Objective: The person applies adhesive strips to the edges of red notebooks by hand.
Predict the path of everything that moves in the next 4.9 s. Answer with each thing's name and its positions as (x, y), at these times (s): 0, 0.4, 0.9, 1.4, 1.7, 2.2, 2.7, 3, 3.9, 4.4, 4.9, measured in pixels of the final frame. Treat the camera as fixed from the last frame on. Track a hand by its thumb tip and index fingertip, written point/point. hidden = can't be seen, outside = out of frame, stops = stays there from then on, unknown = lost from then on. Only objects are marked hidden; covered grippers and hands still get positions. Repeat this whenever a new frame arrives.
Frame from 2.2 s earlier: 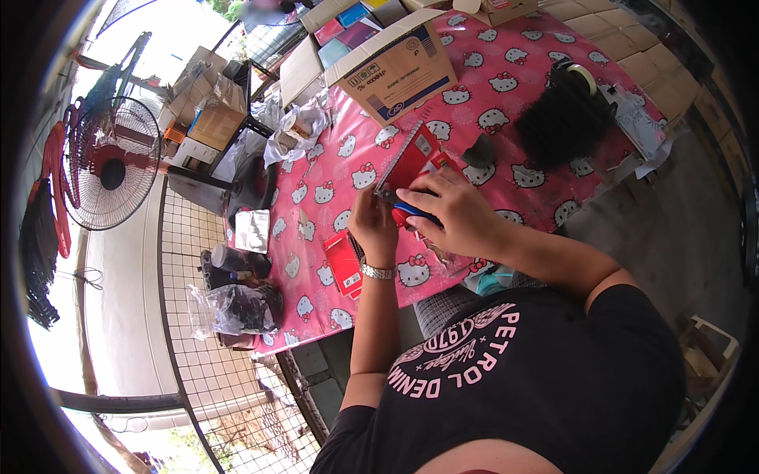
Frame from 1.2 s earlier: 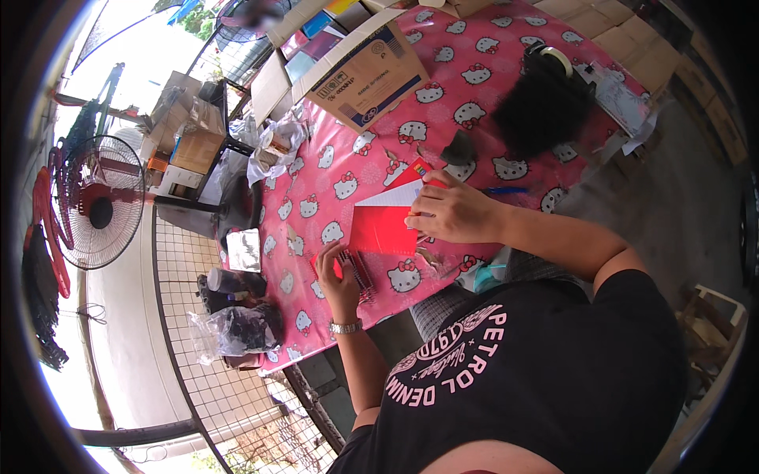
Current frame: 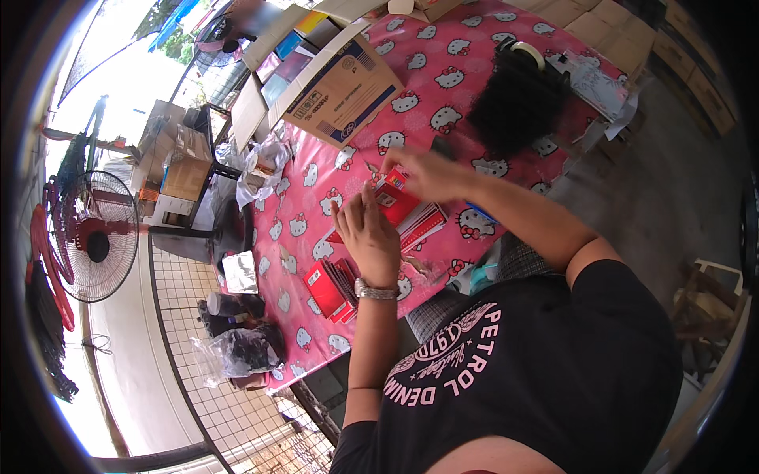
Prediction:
dark green pad: (445, 147) (445, 147) hidden hidden hidden hidden (428, 161) (387, 172) (355, 165) (347, 172) (365, 159)
left hand: (374, 210)/(367, 180) (397, 195)/(380, 193) (396, 189)/(378, 191) (396, 188)/(377, 189) (394, 190)/(376, 190) (387, 203)/(379, 190) (380, 205)/(363, 194) (387, 200)/(368, 195) (352, 205)/(342, 199) stops
right hand: (395, 183)/(384, 164) (450, 118)/(448, 115) (408, 173)/(396, 166) (406, 176)/(395, 169) (407, 182)/(396, 176) (397, 194)/(382, 178) (420, 160)/(423, 147) (391, 173)/(374, 170) (361, 173)/(348, 172) (349, 172)/(340, 177) (370, 168)/(368, 158)

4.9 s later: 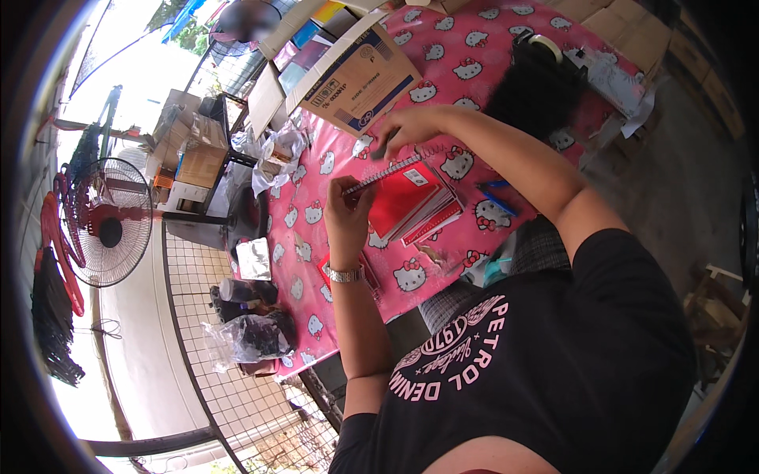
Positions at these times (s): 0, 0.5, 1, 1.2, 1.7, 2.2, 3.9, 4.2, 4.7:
blue-handled pliers: (495, 193) (493, 196) (387, 224) (396, 235) (493, 199) stops
dark green pad: (382, 148) (460, 146) (460, 146) (460, 146) (460, 146) (460, 146) (460, 146) (460, 146) (408, 162)
red spiral notebook: (391, 185) (379, 184) (386, 175) (365, 180) (341, 283) (332, 278) stops
red spiral notebook: (403, 204) (403, 204) (403, 204) (403, 204) (403, 204) (393, 194) stops
left hand: (367, 189)/(355, 184) (362, 193)/(361, 191) (366, 207)/(365, 202) (357, 213)/(352, 206) (324, 256)/(318, 249) (416, 213)/(407, 194) (401, 186)/(393, 172) (401, 185)/(395, 175) (410, 188)/(386, 182)
right hand: (387, 158)/(385, 148) (496, 204)/(494, 174) (397, 227)/(385, 201) (395, 227)/(387, 223) (478, 175)/(476, 158) (486, 117)/(488, 113) (410, 174)/(396, 153) (431, 130)/(432, 112) (413, 166)/(404, 163)

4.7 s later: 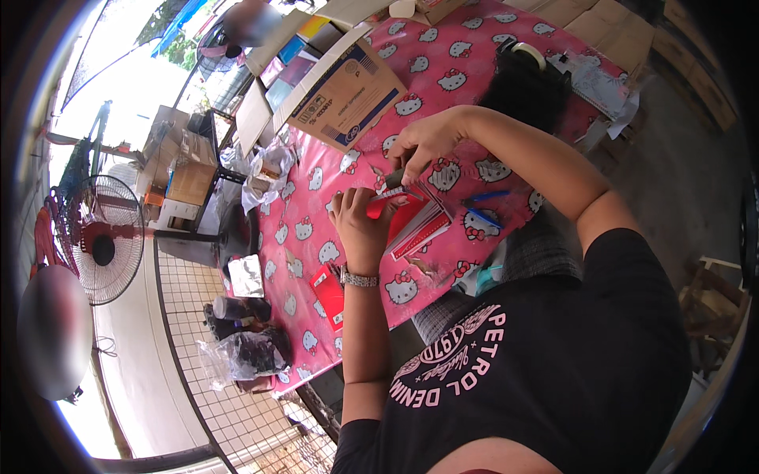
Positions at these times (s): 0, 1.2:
dark green pad: (396, 177) (369, 164)
left hand: (399, 202)/(374, 196) (366, 207)/(356, 201)
right hand: (401, 180)/(392, 177) (365, 167)/(354, 174)

